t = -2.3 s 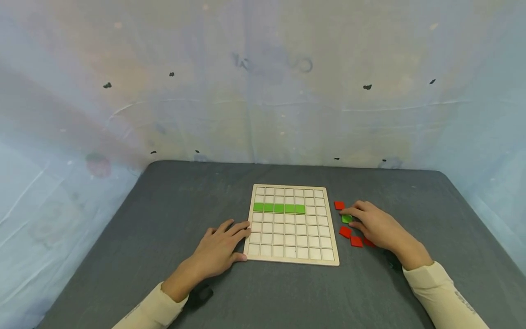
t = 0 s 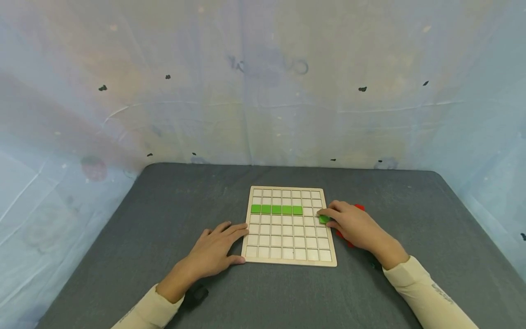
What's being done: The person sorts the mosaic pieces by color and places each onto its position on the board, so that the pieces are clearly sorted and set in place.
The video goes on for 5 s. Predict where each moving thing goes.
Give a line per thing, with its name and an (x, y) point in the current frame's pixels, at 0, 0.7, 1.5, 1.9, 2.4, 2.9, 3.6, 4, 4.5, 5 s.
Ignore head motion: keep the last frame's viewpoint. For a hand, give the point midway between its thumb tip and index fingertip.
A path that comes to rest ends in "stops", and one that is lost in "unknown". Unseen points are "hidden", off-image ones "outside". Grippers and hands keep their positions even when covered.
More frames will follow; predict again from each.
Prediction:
green square tile: (324, 219) (314, 213) (308, 210) stops
right hand: (319, 222) (309, 217) (303, 214) (303, 214) (304, 213) (303, 213) (354, 225) (365, 232) (371, 233) (372, 233)

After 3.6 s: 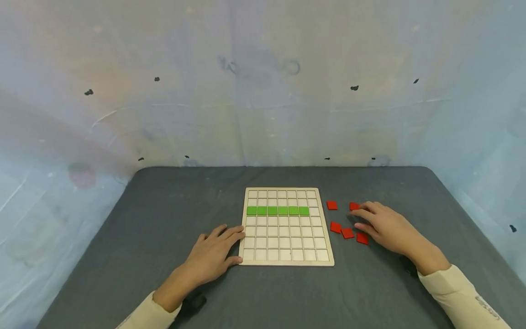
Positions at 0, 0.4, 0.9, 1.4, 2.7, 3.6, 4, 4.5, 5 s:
red square tile: (374, 228) (374, 228) (374, 228) (372, 229) (373, 229) (369, 226) (367, 226) (354, 226) (345, 225)
right hand: (350, 224) (361, 230) (367, 231) (368, 231) (369, 231) (366, 229) (363, 228) (350, 227) (341, 227)

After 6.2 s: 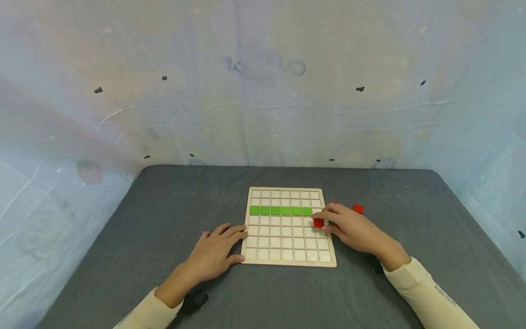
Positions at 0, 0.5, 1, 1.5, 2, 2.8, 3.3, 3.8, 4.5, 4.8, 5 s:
red square tile: (318, 223) (299, 218) (286, 216) (277, 217) (265, 215) (256, 216) (251, 216) (253, 218) stops
right hand: (315, 226) (295, 221) (282, 220) (273, 220) (261, 219) (249, 219) (245, 219) (246, 219) stops

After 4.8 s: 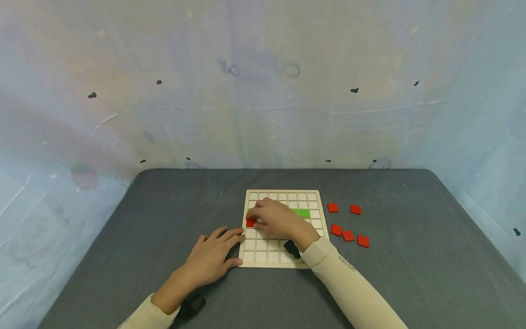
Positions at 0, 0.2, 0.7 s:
right hand: (246, 224) (247, 225) (266, 225)

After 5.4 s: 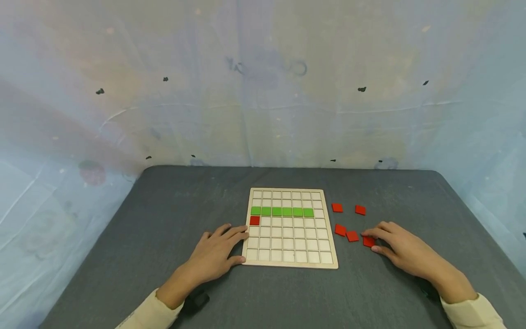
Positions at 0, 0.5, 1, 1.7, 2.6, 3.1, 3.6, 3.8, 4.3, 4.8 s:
red square tile: (369, 241) (371, 241) (372, 238) (370, 238) (358, 236) (349, 236) (343, 235) (341, 235) (333, 233) (323, 233)
right hand: (364, 245) (365, 243) (367, 243) (366, 241) (354, 239) (344, 239) (337, 238) (335, 238) (326, 236) (320, 237)

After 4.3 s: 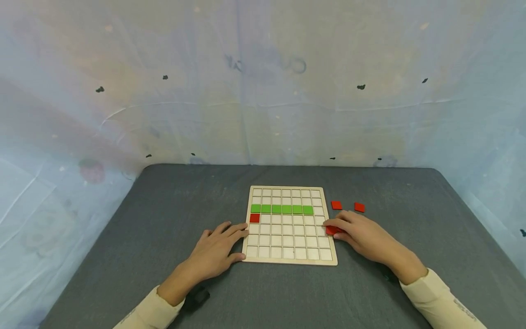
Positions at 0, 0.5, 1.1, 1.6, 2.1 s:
red square tile: (332, 230) (323, 230) (302, 218) (290, 214) (283, 214)
right hand: (326, 233) (319, 234) (298, 222) (286, 218) (279, 217)

